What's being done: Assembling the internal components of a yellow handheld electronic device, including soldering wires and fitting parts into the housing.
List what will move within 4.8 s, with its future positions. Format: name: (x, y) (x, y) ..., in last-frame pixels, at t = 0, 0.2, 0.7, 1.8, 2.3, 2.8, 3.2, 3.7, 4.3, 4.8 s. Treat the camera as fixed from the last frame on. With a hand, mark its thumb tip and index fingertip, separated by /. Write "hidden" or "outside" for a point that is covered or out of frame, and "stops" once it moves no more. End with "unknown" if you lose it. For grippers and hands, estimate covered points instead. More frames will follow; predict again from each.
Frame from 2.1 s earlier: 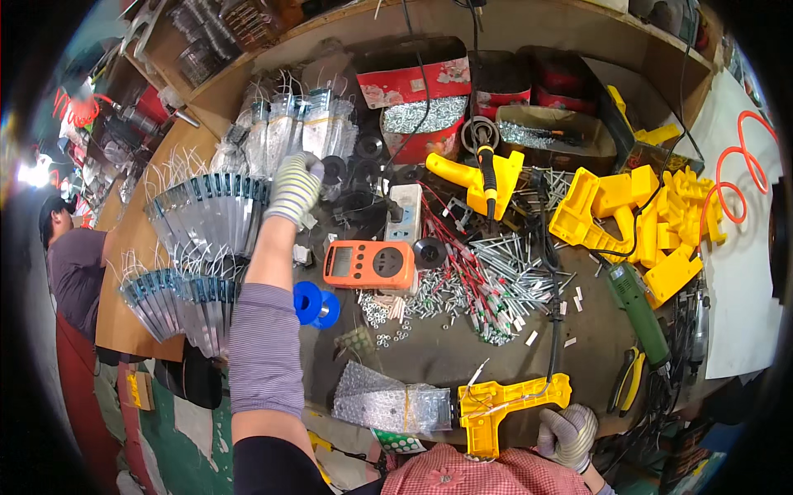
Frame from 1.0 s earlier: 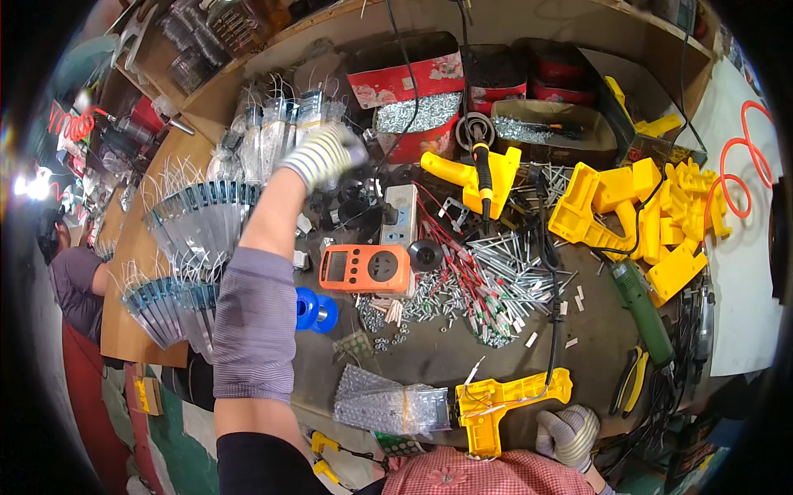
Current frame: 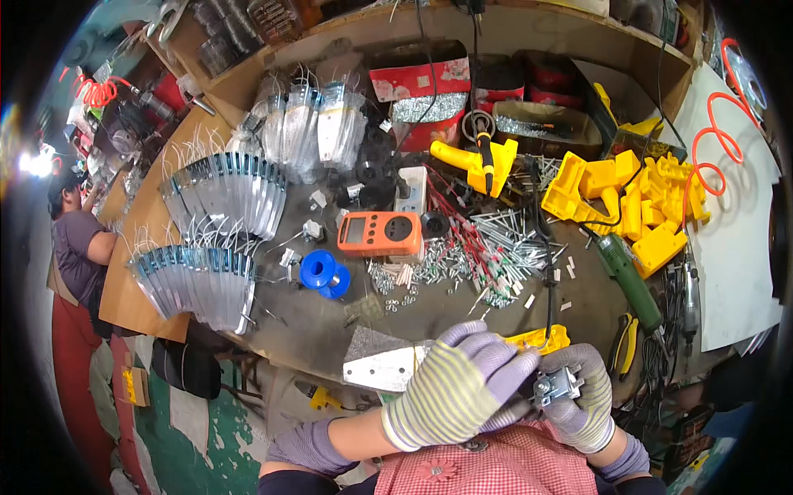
left hand: (519, 407)/(531, 382) (476, 419)/(464, 408) (451, 423)/(440, 409) (290, 248)/(300, 230) (313, 211)/(309, 190) (439, 391)/(446, 369) (461, 413)/(467, 372) (456, 420)/(470, 397) (449, 419)/(467, 399) (444, 421)/(457, 404)
right hand: (542, 408)/(548, 364) (526, 405)/(539, 366) (532, 447)/(521, 427) (558, 390)/(547, 380) (565, 383)/(555, 377) (543, 396)/(531, 383) (586, 395)/(575, 381) (572, 402)/(567, 377) (531, 401)/(516, 373) (527, 391)/(517, 366)

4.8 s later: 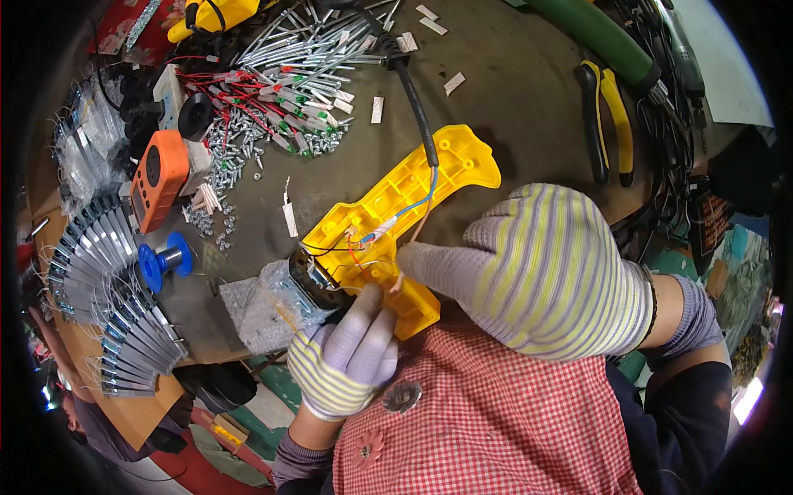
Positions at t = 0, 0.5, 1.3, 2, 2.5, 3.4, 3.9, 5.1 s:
small metal thermostat switch: hidden hidden hidden hidden hidden hidden (439, 337) (421, 349)
yellow housing half with power cord: (384, 223) (384, 223) (385, 224) (397, 217) (358, 190) (350, 179) (341, 187) (348, 210)
bubble-wrapped metal heating blade: (280, 304) (284, 300) (286, 297) (247, 314) (231, 306) (231, 304) (233, 318) (266, 299)
left hand: (384, 340)/(385, 313) (298, 311)/(273, 299) (301, 306)/(274, 274) (366, 305)/(340, 261) (342, 270)/(313, 240) (328, 264)/(307, 240) (331, 268)/(302, 258) (418, 313)/(401, 301)
right hand: (457, 280)/(414, 246) (461, 276)/(417, 240) (393, 291)/(351, 257) (398, 287)/(380, 255) (359, 257)/(349, 239) (374, 251)/(355, 236) (422, 290)/(402, 271) (446, 356)/(407, 349)

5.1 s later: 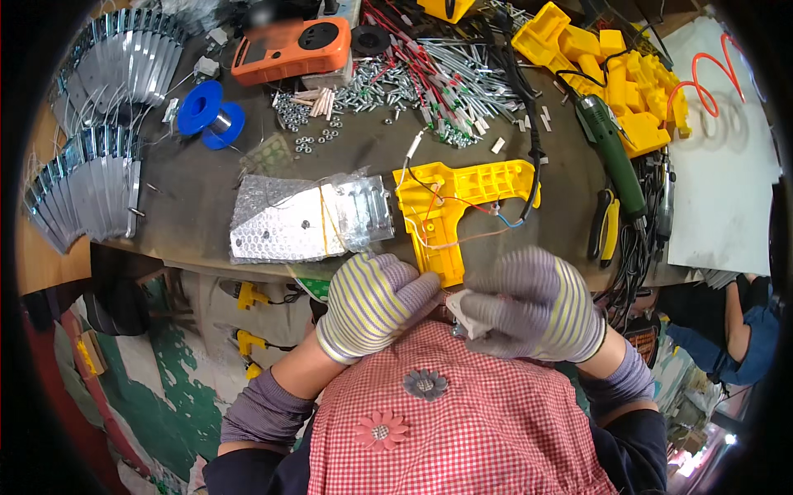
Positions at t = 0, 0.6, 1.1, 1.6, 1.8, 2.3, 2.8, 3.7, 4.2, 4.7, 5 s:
small metal thermostat switch: (466, 314) (434, 235) (431, 231) (436, 222) (439, 218) (442, 220) (436, 225) (430, 238) (434, 233) (433, 236) (439, 242)
yellow housing half with power cord: (450, 196) (450, 196) (450, 196) (450, 196) (450, 196) (450, 196) (456, 184) (458, 181) (470, 186) stops
blue spool of solder wire: (211, 115) (211, 115) (211, 115) (211, 115) (209, 117) (233, 127) stops
left hand: (436, 302)/(432, 284) (435, 302)/(437, 285) (442, 298)/(433, 281) (309, 192)/(304, 180) (301, 185)/(299, 175) (414, 250)/(392, 202) (434, 243)/(415, 192) (431, 264)/(417, 215) (435, 256)/(421, 210) (436, 259)/(421, 209) (438, 273)/(429, 222)
right hand: (472, 333)/(465, 306) (444, 238)/(446, 212) (444, 271)/(434, 249) (462, 259)/(437, 223) (468, 267)/(447, 231) (542, 191)/(552, 160) (534, 199)/(527, 186) (463, 231)/(459, 215) (453, 292)/(459, 275) (439, 289)/(469, 265) (440, 289)/(470, 255)

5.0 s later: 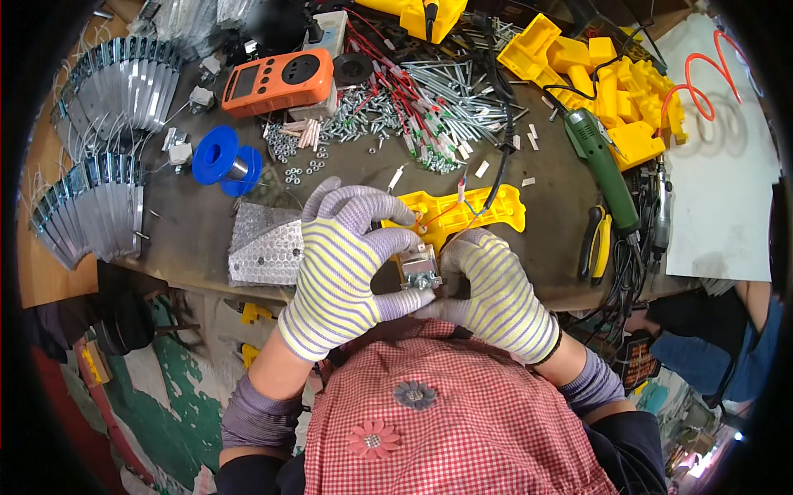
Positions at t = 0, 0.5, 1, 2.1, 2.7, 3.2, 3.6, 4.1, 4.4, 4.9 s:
small metal thermostat switch: (420, 269) (429, 277) (423, 274) (427, 259) (423, 274) (437, 284) (426, 279) (426, 282) (428, 280) (428, 276)
black and orange soldering iron: (431, 11) (431, 11) (431, 11) outside (529, 109) (523, 114) (520, 117) (523, 115) (526, 118) (541, 114)
left hand: (421, 298)/(411, 249) (418, 293)/(424, 258) (420, 297)/(423, 257) (339, 243)/(313, 206) (424, 293)/(405, 250) (424, 306)/(438, 255) (412, 301)/(423, 268) (408, 302)/(422, 266) (408, 300)/(428, 258) (413, 293)/(434, 237)
right hand: (425, 312)/(454, 279) (431, 325)/(448, 275) (454, 195)/(457, 186) outside (580, 147)/(549, 119) (559, 146)/(543, 120) (558, 150)/(541, 122) (557, 149)/(541, 123) (558, 151)/(542, 125) (586, 155)/(558, 127)

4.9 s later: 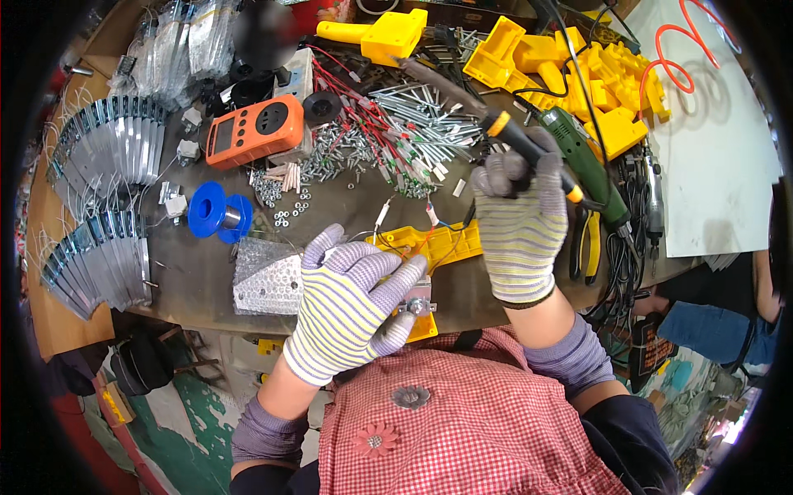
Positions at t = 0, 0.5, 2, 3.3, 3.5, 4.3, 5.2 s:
black and orange soldering iron: (506, 129) (576, 94) (505, 157) (597, 178) (574, 190) (531, 197) (524, 190)
blue spool of solder wire: (219, 213) (219, 213) (219, 213) (219, 213) (219, 213) (238, 217) (238, 216)
left hand: (407, 315)/(419, 261) (416, 323)/(397, 258) (427, 333)/(416, 284) (338, 257)/(327, 234) (315, 254)/(315, 238) (341, 284)/(351, 258) (357, 289)/(368, 260)
right hand: (560, 159)/(531, 134) (642, 113)/(606, 87) (572, 174)/(528, 148) (646, 157)/(604, 146) (621, 154)/(586, 147) (591, 144)/(542, 158) (586, 137)/(539, 140)

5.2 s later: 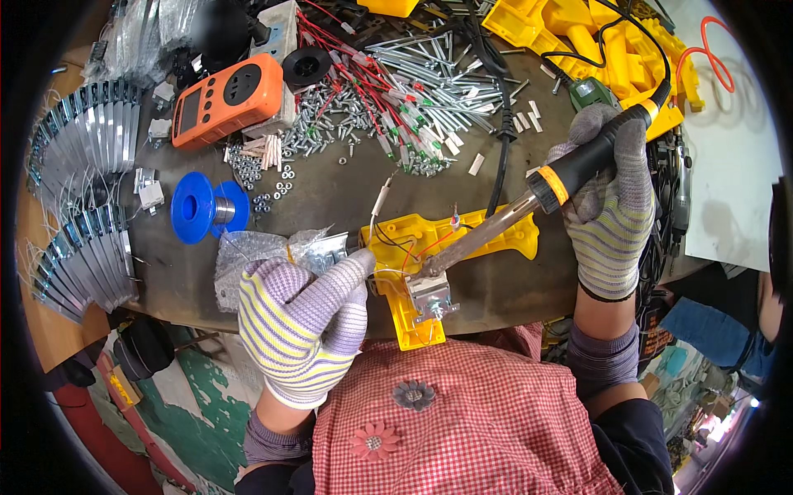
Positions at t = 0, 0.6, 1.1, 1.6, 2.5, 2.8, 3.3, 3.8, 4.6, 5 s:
black and orange soldering iron: (560, 179) (557, 183) (557, 183) (560, 184) (565, 190) (573, 192) (571, 220) (572, 226) stops
blue spool of solder wire: (209, 208) (184, 185) stops
left hand: (351, 287)/(363, 257) (291, 215)/(283, 173) (371, 230)/(391, 200) (368, 255)/(381, 246) (384, 270)/(396, 250) (382, 269)/(392, 252) (390, 277)/(389, 268) (399, 290)/(392, 277) (414, 291)/(387, 284) (389, 300)/(403, 283)
right hand: (635, 122)/(577, 117) (632, 121)/(570, 123) (633, 124)/(566, 132) (631, 129)/(573, 133) (648, 140)/(587, 141) (651, 148)/(594, 139) (635, 191)/(606, 182) (634, 190)/(602, 182) (636, 198)/(610, 176) (635, 195)/(608, 174)

